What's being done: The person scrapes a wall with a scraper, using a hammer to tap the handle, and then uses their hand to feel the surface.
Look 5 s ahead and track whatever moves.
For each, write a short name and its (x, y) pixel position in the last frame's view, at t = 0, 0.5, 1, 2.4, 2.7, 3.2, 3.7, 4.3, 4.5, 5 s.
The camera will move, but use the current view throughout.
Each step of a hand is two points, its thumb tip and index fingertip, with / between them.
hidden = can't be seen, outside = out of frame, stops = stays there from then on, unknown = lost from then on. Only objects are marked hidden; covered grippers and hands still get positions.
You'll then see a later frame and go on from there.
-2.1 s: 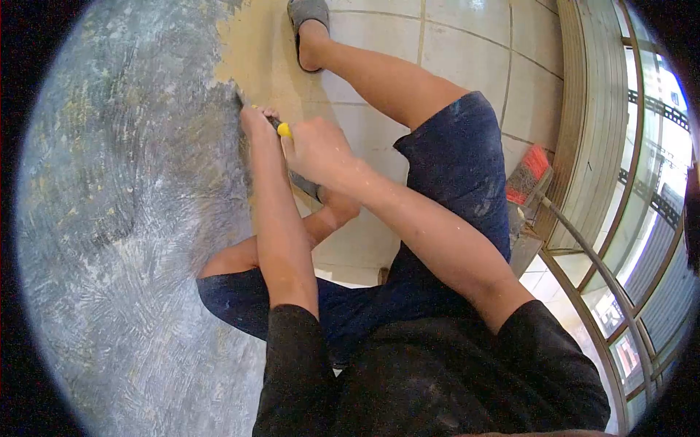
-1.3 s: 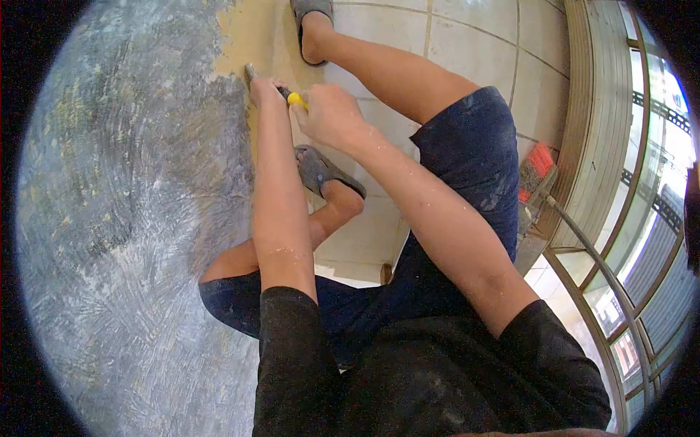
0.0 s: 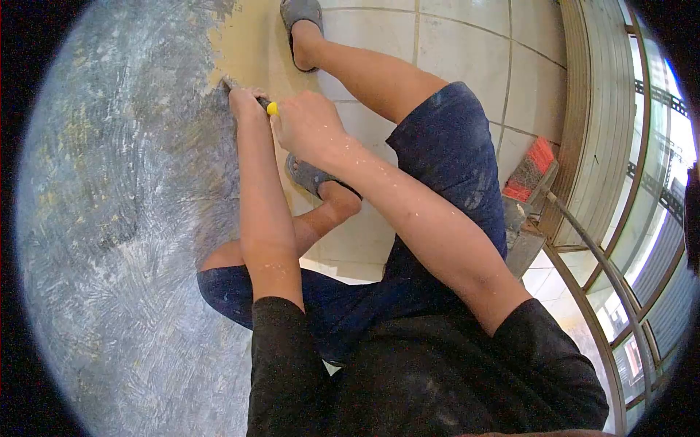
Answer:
yellow and black handled scraper: (265, 104) (269, 100) (263, 99) (262, 87) (257, 93) (262, 86) (263, 83) (266, 93) (272, 94) (268, 125)
left hand: (241, 85)/(243, 89) (244, 83)/(247, 86) (239, 81)/(241, 85) (236, 73)/(241, 72) (237, 75)/(239, 78) (236, 68)/(242, 72) (240, 67)/(243, 66) (241, 84)/(252, 92) (213, 122)/(217, 133) (174, 146)/(175, 149)
right hand: (276, 120)/(291, 122) (282, 116)/(295, 118) (276, 118)/(287, 121) (283, 104)/(290, 108) (273, 115)/(283, 119) (276, 104)/(284, 106) (275, 99)/(287, 102) (275, 110)/(289, 105) (283, 114)/(300, 109) (285, 134)/(301, 132)

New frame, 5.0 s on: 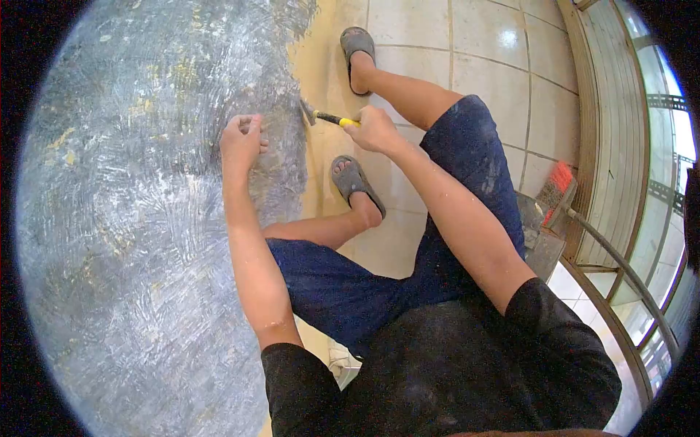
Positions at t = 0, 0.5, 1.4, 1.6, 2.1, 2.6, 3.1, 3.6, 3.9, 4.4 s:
left hand: (260, 114)/(256, 120) (258, 115)/(255, 118) (273, 143)/(269, 144) (276, 144)/(272, 146) (275, 146)/(271, 148) (277, 144)/(272, 145) (278, 147)/(272, 148) (274, 140)/(270, 143) stops

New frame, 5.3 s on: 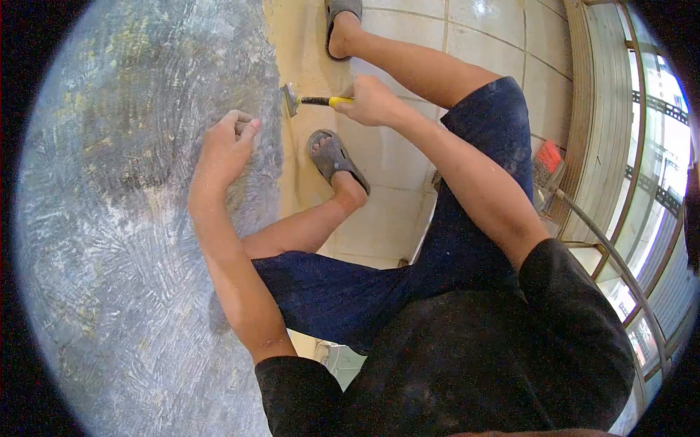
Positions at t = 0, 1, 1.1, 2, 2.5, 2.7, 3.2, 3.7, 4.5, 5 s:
yellow and black handled scraper: (324, 102) (323, 99) (326, 96) (324, 92) (327, 88) (322, 93) (323, 91) (324, 88) (327, 84) (324, 89)
right hand: (338, 108)/(348, 105) (337, 106)/(349, 105) (340, 104)/(348, 97) (338, 99)/(346, 94) (340, 95)/(353, 94) (337, 102)/(349, 101) (338, 100)/(348, 97) (339, 97)/(351, 95) (343, 91)/(353, 90) (340, 99)/(349, 95)

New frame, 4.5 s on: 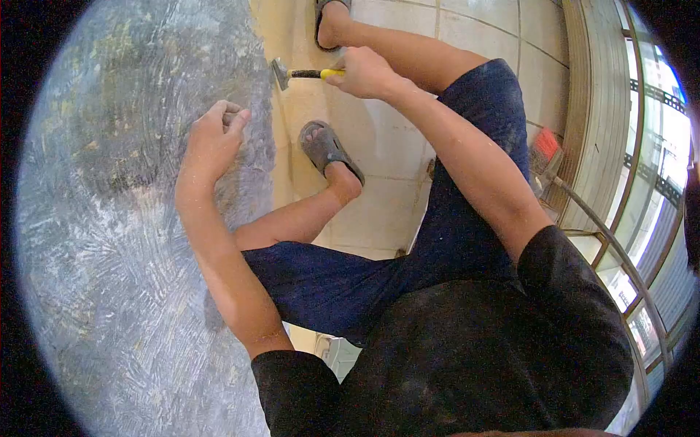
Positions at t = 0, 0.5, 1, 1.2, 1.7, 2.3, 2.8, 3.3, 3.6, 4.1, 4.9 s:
yellow and black handled scraper: (315, 74) (311, 79) (314, 76) (313, 72) (311, 77) (311, 78) (312, 73) (312, 67) (315, 61) (317, 75) (320, 92)
left hand: (248, 113)/(238, 116) (243, 109)/(233, 114) (253, 106)/(242, 108) (250, 107)/(239, 111) (246, 111)/(235, 115) (248, 107)/(238, 110) (248, 107)/(239, 110) (251, 109)/(241, 110) (251, 110)/(240, 114) (238, 124)/(228, 128) (241, 120)/(234, 124)
right hand: (331, 81)/(342, 79) (328, 88)/(338, 85) (330, 90)/(338, 87) (329, 86)/(336, 84) (327, 85)/(338, 81) (329, 88)/(338, 85) (328, 87)/(338, 83) (327, 81)/(337, 77) (326, 74)/(335, 66) (327, 91)/(325, 98) (330, 103)/(336, 110)

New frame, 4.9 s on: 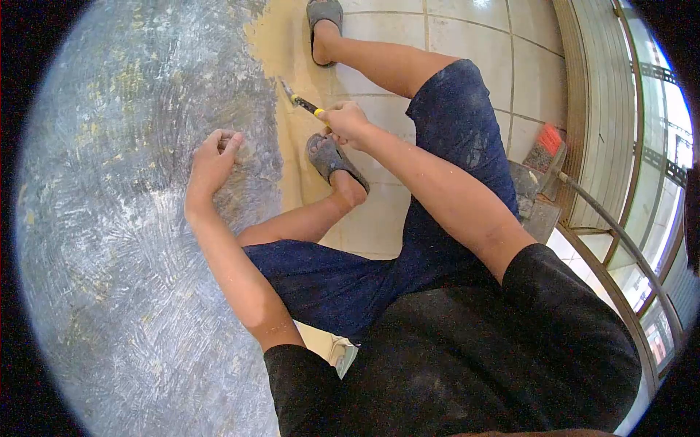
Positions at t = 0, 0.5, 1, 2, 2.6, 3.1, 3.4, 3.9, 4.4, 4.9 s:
yellow and black handled scraper: (311, 107) (309, 114) (309, 115) (308, 118) (307, 109) (305, 110) (307, 106) (305, 89) (305, 97) (307, 103)

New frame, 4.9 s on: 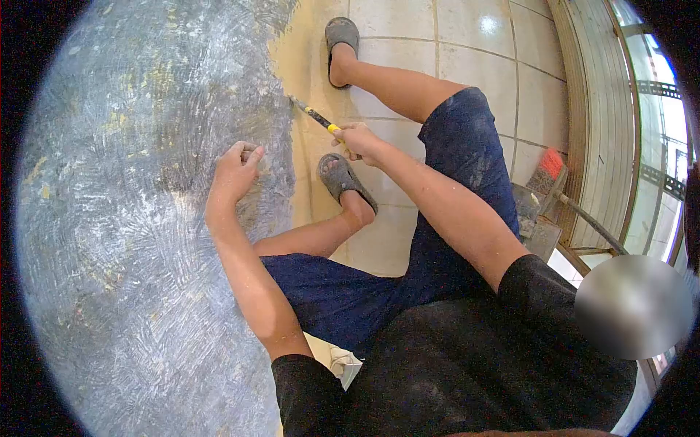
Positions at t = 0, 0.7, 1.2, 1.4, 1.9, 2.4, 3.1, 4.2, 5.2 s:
yellow and black handled scraper: (325, 122) (325, 121) (325, 115) (324, 117) (323, 115) (321, 102) (318, 104) (315, 105) (329, 102)
left hand: (261, 151)/(254, 155) (263, 146)/(258, 149) (262, 147)/(256, 150) (261, 145)/(255, 149) (263, 139)/(257, 144) (268, 139)/(261, 143) (271, 137)/(264, 141) (273, 139)/(264, 141) (294, 126)/(284, 130)
right hand: (333, 135)/(334, 138) (335, 127)/(334, 128) (336, 123)/(337, 128) (334, 123)/(337, 131) (332, 116)/(340, 126) (329, 107)/(335, 118) (327, 110)/(326, 117) (323, 112)/(333, 124) (338, 112)/(338, 118)

